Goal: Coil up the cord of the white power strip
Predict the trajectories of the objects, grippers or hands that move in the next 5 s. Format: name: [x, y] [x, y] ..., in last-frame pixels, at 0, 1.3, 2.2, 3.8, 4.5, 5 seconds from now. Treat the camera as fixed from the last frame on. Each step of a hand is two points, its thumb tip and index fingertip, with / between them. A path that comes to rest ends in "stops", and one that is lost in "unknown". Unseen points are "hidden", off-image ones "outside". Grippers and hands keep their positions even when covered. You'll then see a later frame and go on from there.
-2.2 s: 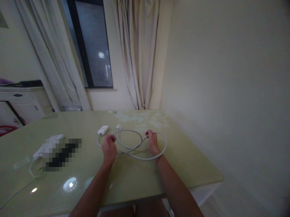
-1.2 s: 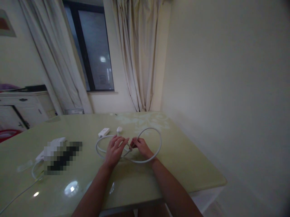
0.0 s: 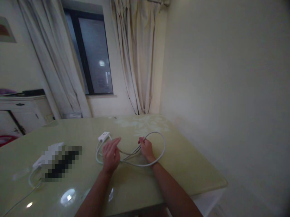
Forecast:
white power strip with cord: [104, 136] [105, 135] [104, 136] [103, 136] [111, 133] [117, 133]
left hand: [117, 147]/[121, 138] [102, 140]/[110, 149] [109, 138]/[110, 148] [119, 144]/[121, 140] [110, 149]/[109, 140] unknown
right hand: [140, 136]/[138, 143] [146, 134]/[144, 138] [153, 136]/[152, 133] [151, 132]/[149, 130] [140, 143]/[135, 140] [134, 150]/[131, 150]

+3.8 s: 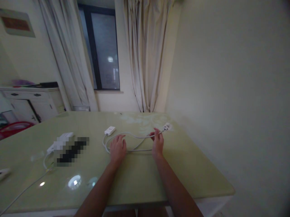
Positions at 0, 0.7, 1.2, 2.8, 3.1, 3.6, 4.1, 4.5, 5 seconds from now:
white power strip with cord: [110, 130] [117, 128] [122, 129] [137, 139] [134, 139] [116, 134] [110, 130] [116, 131] [116, 131]
left hand: [124, 140]/[126, 135] [115, 143]/[114, 134] unknown
right hand: [157, 131]/[154, 129] [144, 141]/[140, 137] [138, 147]/[135, 147] [147, 138]/[143, 133] [174, 133]/[166, 133] [182, 133]/[174, 134] [156, 132]/[153, 136] [152, 133]/[145, 137] [155, 133]/[146, 137]

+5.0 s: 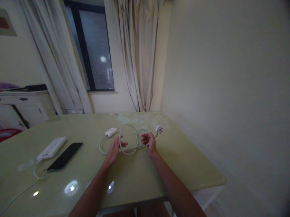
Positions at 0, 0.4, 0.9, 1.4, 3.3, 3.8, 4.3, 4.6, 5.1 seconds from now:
white power strip with cord: [111, 132] [111, 132] [111, 132] [110, 132] [7, 145] [79, 121] [102, 140] [122, 134] [146, 135]
left hand: [119, 138]/[123, 137] [134, 150]/[137, 148] [128, 152]/[134, 149] [123, 144]/[124, 142] [76, 101]/[55, 94] [69, 91]/[71, 96] [92, 116]/[95, 114] [109, 130]/[110, 130] [129, 138]/[130, 139]
right hand: [150, 131]/[142, 136] [152, 130]/[144, 136] [152, 131]/[143, 136] [164, 130]/[155, 134] unknown

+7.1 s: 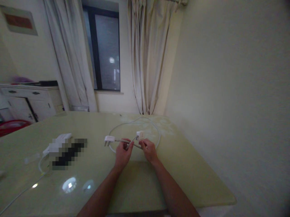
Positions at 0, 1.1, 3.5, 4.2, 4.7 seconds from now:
white power strip with cord: [140, 135] [133, 153] [186, 118] [141, 152] [144, 163]
left hand: [133, 142]/[130, 143] [124, 137]/[120, 140] [86, 116]/[81, 114] [132, 141]/[132, 146] [129, 143]/[131, 139]
right hand: [140, 141]/[139, 144] [142, 141]/[143, 145] [185, 109]/[183, 111] [140, 136]/[136, 140] [134, 145]/[132, 149]

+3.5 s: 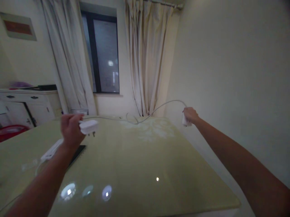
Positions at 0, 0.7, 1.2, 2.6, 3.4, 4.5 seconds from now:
white power strip with cord: [186, 119] [141, 155] [145, 166] [155, 169] [153, 173] [131, 138]
left hand: [85, 120]/[80, 118] [133, 144]/[132, 149] [129, 146]/[131, 142] [135, 146]/[134, 152] [138, 151]/[137, 159] [139, 150]/[141, 151]
right hand: [185, 110]/[183, 113] [140, 139]/[136, 143] [135, 149]/[133, 153] [144, 155]/[140, 148] [140, 160]/[135, 155] [140, 145]/[137, 148]

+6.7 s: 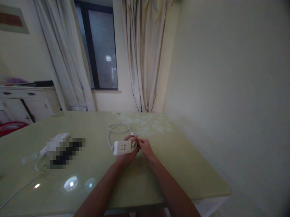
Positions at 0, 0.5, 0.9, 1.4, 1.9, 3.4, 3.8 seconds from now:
white power strip with cord: [122, 148] [128, 156] [126, 157] [119, 152] [103, 150] [111, 135] [89, 141]
right hand: [136, 138]/[135, 145] [136, 140]/[136, 144] [137, 138]/[137, 140] [136, 139]/[132, 139] [127, 149]/[125, 146] [137, 139]/[136, 143] [153, 135]/[152, 138]

